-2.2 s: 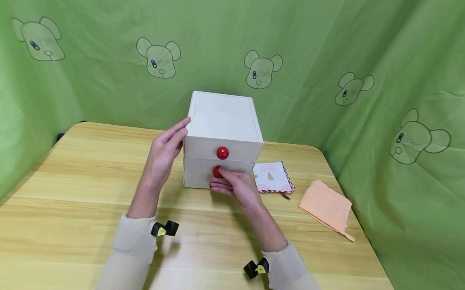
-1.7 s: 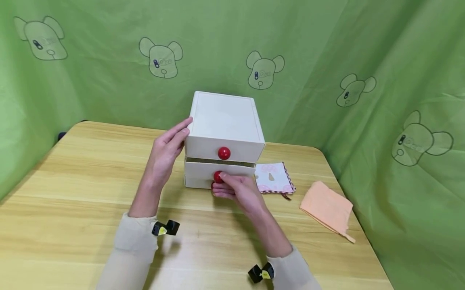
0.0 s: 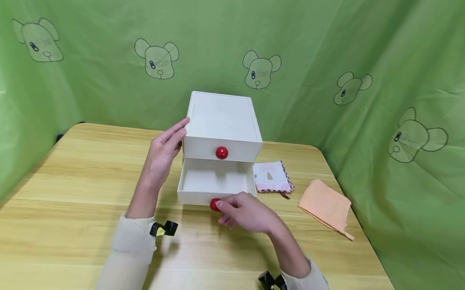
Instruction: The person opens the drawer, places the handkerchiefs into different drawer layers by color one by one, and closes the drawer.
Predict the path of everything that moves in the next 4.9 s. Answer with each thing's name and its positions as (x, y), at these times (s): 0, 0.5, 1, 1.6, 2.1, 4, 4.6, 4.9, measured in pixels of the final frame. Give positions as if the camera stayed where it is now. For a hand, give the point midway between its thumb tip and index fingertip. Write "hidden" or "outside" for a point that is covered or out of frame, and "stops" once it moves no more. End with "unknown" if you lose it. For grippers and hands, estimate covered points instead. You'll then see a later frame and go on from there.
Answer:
right hand: (228, 210) (231, 222) (233, 224) (270, 195) (327, 161) unknown

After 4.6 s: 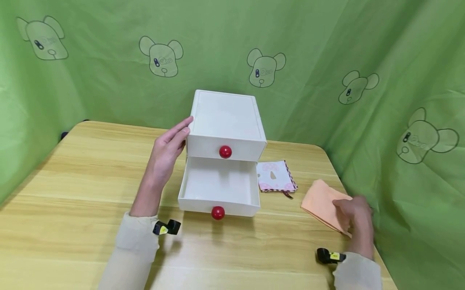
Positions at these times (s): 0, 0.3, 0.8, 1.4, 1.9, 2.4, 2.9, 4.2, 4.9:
orange handkerchief: (326, 205) (325, 205) (321, 204) (317, 193) (310, 185) (304, 174) (295, 164) (248, 177) (231, 187)
right hand: (350, 204) (355, 198) (353, 191) (345, 176) (338, 166) (331, 153) (318, 139) (269, 149) (254, 162)

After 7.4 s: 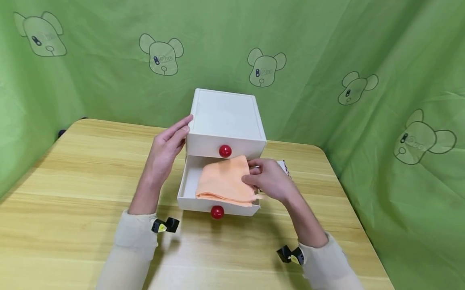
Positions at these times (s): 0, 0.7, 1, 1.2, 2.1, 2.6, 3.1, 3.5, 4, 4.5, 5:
white drawer with red knob: (218, 193) (218, 193) (218, 193) (218, 193) (218, 193) (218, 193) (218, 193) (219, 191) (220, 186) (220, 176) (221, 170)
right hand: (253, 172) (249, 176) (250, 167) (252, 166) (254, 173) (260, 188) (265, 190) (265, 193) (264, 184) (263, 172) (263, 162)

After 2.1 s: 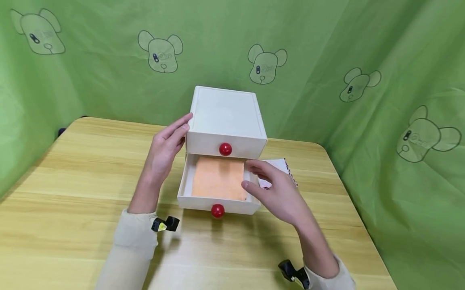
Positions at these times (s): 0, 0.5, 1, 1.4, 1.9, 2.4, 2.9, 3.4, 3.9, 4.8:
white drawer with red knob: (219, 190) (219, 190) (219, 190) (219, 190) (221, 185) (221, 175) (221, 169) (221, 167) stops
right hand: (255, 172) (261, 186) (266, 189) (266, 192) (265, 182) (264, 170) (264, 161) (261, 158) stops

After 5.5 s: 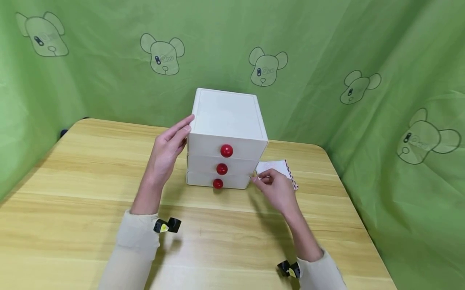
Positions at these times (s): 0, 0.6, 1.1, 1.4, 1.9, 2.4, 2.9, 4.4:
white drawer with red knob: (219, 180) (219, 180) (219, 180) (218, 181) (218, 180) (218, 180) (218, 181) (217, 191)
right hand: (265, 178) (242, 189) (231, 188) (228, 184) (227, 183) (227, 184) (227, 185) (226, 206)

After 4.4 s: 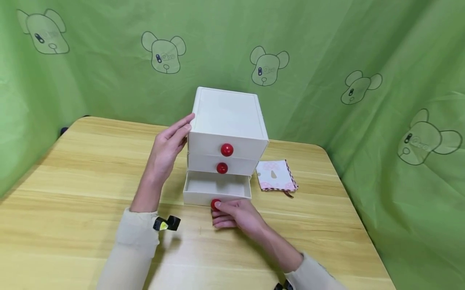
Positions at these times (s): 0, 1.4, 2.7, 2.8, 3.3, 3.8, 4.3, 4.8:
white drawer with red knob: (217, 190) (216, 195) (216, 201) stops
right hand: (226, 205) (225, 217) (224, 231) (223, 232) unknown

